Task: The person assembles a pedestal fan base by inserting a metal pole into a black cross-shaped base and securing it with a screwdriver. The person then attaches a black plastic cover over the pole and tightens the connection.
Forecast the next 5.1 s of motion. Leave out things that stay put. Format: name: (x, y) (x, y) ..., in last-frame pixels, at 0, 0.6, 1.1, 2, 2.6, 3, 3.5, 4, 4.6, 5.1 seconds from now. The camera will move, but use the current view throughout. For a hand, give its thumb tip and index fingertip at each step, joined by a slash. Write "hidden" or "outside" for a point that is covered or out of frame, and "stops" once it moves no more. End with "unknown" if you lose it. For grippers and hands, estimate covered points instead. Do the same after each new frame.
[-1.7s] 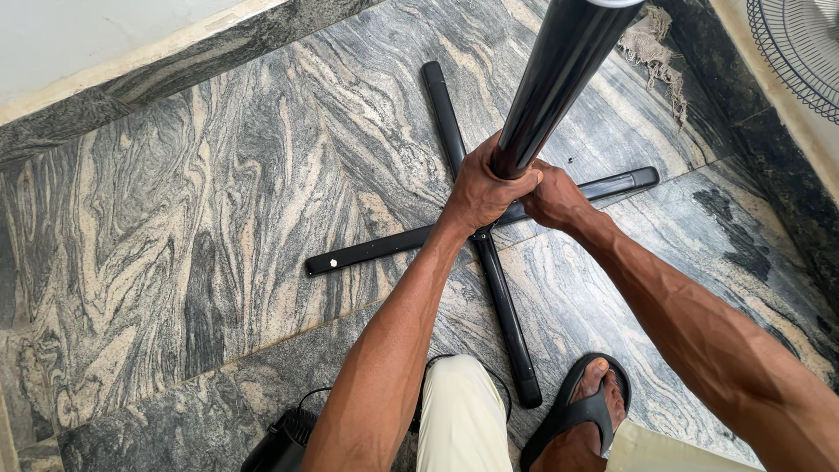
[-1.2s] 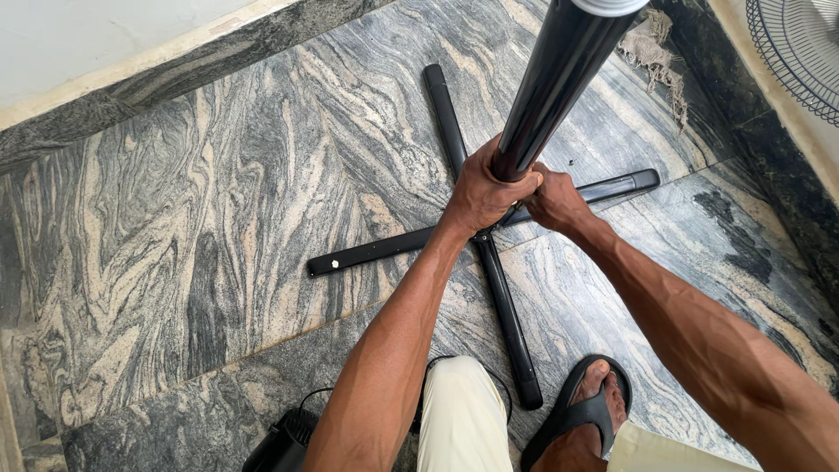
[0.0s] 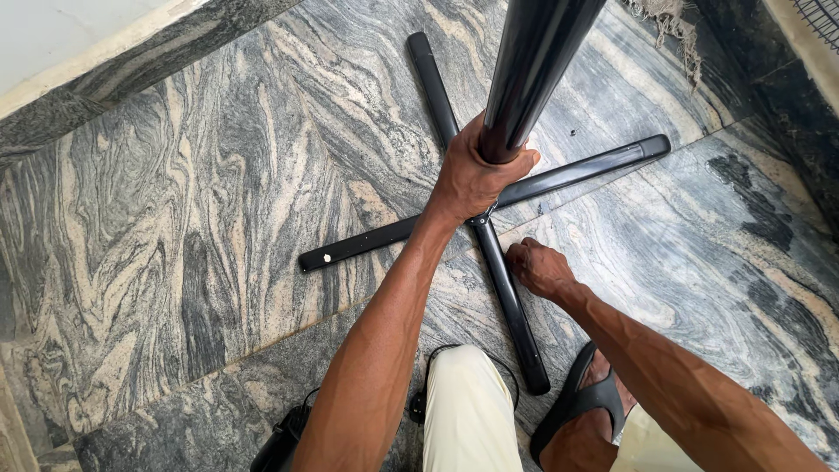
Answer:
yellow and black screwdriver: hidden hidden (532, 205) hidden hidden (547, 237) (539, 232) (537, 234) (537, 220) (568, 176)
black metal pole: (524, 81) (526, 78) (531, 77) (540, 77) (542, 78) (544, 76) (530, 71) (537, 75) (528, 74) (517, 81)
left hand: (536, 157)/(515, 148) (534, 156)/(516, 143) (536, 159)/(517, 142) (539, 163)/(526, 134) (539, 162)/(527, 135) (540, 162)/(525, 136) (534, 163)/(517, 142) (535, 164)/(520, 140) (520, 173)/(508, 153) (493, 209)/(469, 194)
right hand: (516, 265)/(513, 259) (525, 247)/(527, 248) (518, 212)/(517, 208) (483, 186)/(492, 185) (489, 184)/(496, 186) (491, 177)/(499, 181) (494, 182)/(502, 187) (496, 179)/(505, 192) (525, 184)/(522, 186) (547, 173)/(559, 173)

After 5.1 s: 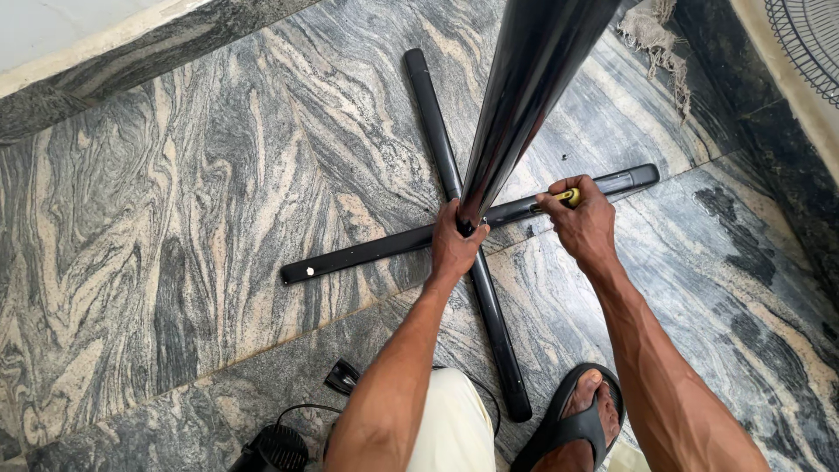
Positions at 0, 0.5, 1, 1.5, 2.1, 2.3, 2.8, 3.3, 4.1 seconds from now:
yellow and black screwdriver: (561, 199) (546, 201) (538, 206) (532, 201) (525, 198) (518, 191) (519, 197) stops
black metal pole: (515, 105) (501, 105) (507, 106) (505, 108) (512, 110) (518, 111) (519, 113) (526, 112) (533, 109)
right hand: (542, 195)/(553, 196) (528, 205)/(536, 201) (521, 208)/(529, 203) (518, 205)/(525, 200) (507, 204)/(522, 196) (500, 195)/(517, 187) (504, 200)/(519, 194) (501, 204)/(516, 199) (504, 200)/(521, 193)

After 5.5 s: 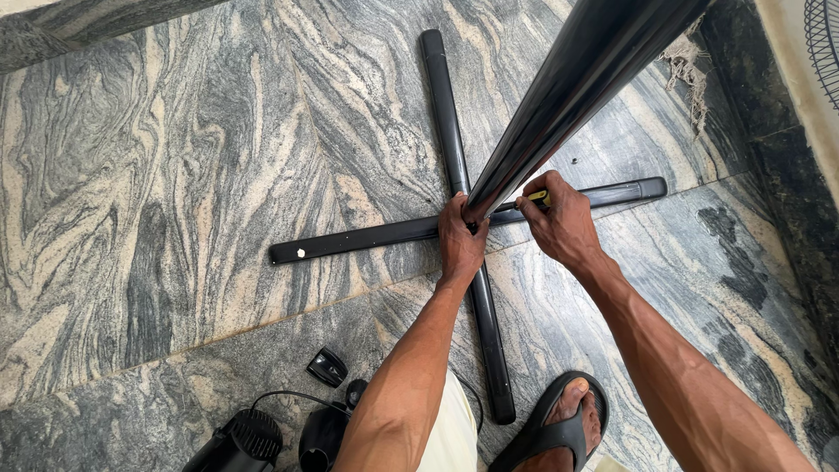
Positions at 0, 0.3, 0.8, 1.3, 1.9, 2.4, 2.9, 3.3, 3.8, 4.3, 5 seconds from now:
yellow and black screwdriver: (531, 198) (530, 199) (527, 199) (521, 202) (526, 195) (523, 200) (562, 181) (553, 202) (544, 224) (536, 244) (530, 250)
black metal pole: (558, 102) (560, 102) (561, 103) (565, 105) (565, 102) (563, 103) (562, 101) (535, 88) (546, 95) stops
right hand: (518, 201)/(530, 196) (518, 202)/(530, 196) (515, 206)/(525, 198) (514, 211)/(514, 198) (508, 202)/(513, 194) (508, 208)/(514, 196) (552, 182)/(555, 175) (515, 179)/(520, 180) (511, 185)/(515, 187) (502, 215)/(500, 214) (495, 212)/(492, 207)

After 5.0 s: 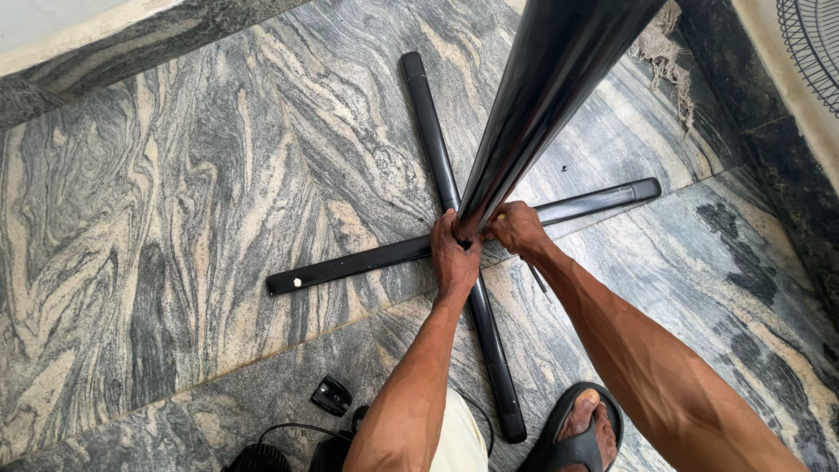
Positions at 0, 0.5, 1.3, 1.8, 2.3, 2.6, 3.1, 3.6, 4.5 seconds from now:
yellow and black screwdriver: (527, 262) (505, 230) hidden hidden hidden hidden hidden hidden (525, 216)
black metal pole: (531, 113) (566, 114) (585, 112) (588, 110) (588, 110) (592, 110) (591, 110) (592, 107) (576, 109)
right hand: (489, 227)/(487, 222) (494, 233)/(490, 230) (496, 233)/(504, 242) (492, 233)/(498, 239) (495, 233)/(496, 234) (495, 233)/(495, 234) (492, 231)/(494, 235) (494, 231)/(499, 236) (521, 224)/(522, 213)

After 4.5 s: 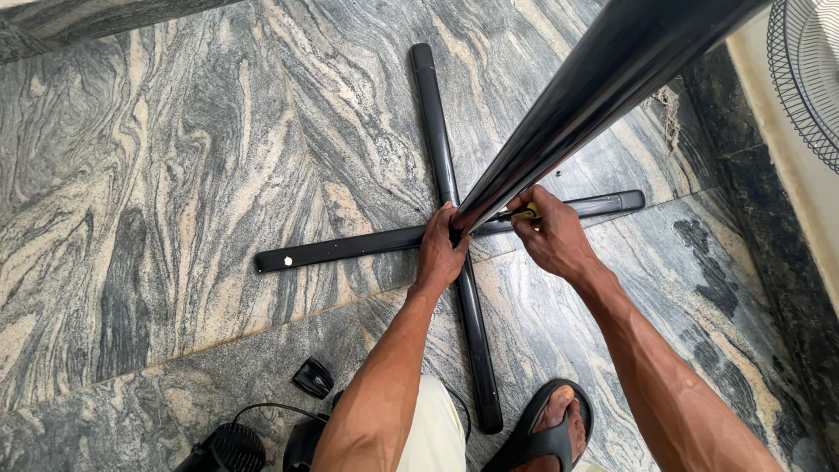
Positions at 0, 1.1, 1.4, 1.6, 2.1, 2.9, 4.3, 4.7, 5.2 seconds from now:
black metal pole: (575, 113) (584, 110) (585, 111) (587, 110) (586, 109) (592, 106) (597, 105) (589, 107) (583, 108)
right hand: (517, 220)/(518, 210) (513, 215)/(508, 207) (499, 215)/(513, 218) (492, 214)/(499, 213) (498, 212)/(497, 209) (503, 214)/(502, 207) (502, 215)/(507, 215) stops

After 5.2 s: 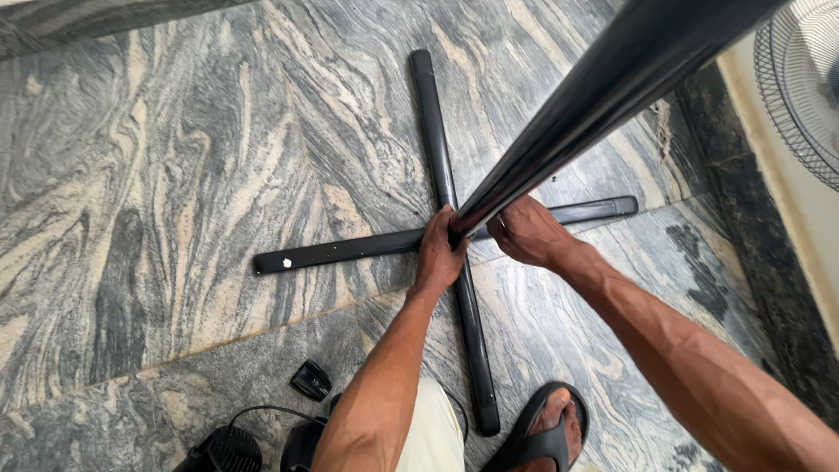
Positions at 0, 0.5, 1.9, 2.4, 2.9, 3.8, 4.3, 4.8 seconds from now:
yellow and black screwdriver: hidden (503, 215) hidden hidden (578, 198) (535, 189) (489, 189) (471, 187)
black metal pole: (579, 114) (580, 118) (570, 121) (559, 124) (592, 109) (608, 166) (599, 194) (585, 190)
left hand: (466, 237)/(456, 211) (467, 236)/(456, 211) (463, 237)/(451, 211) (464, 239)/(452, 211) (463, 238)/(452, 210) (458, 237)/(448, 198) (450, 230)/(446, 212) (447, 229)/(451, 219)
right hand: (499, 218)/(499, 218) (496, 216)/(497, 205) (496, 210)/(497, 211) (493, 210)/(498, 225) (568, 186)/(568, 194) (499, 180)/(500, 183) (473, 207)/(479, 211) (459, 209)/(469, 208)

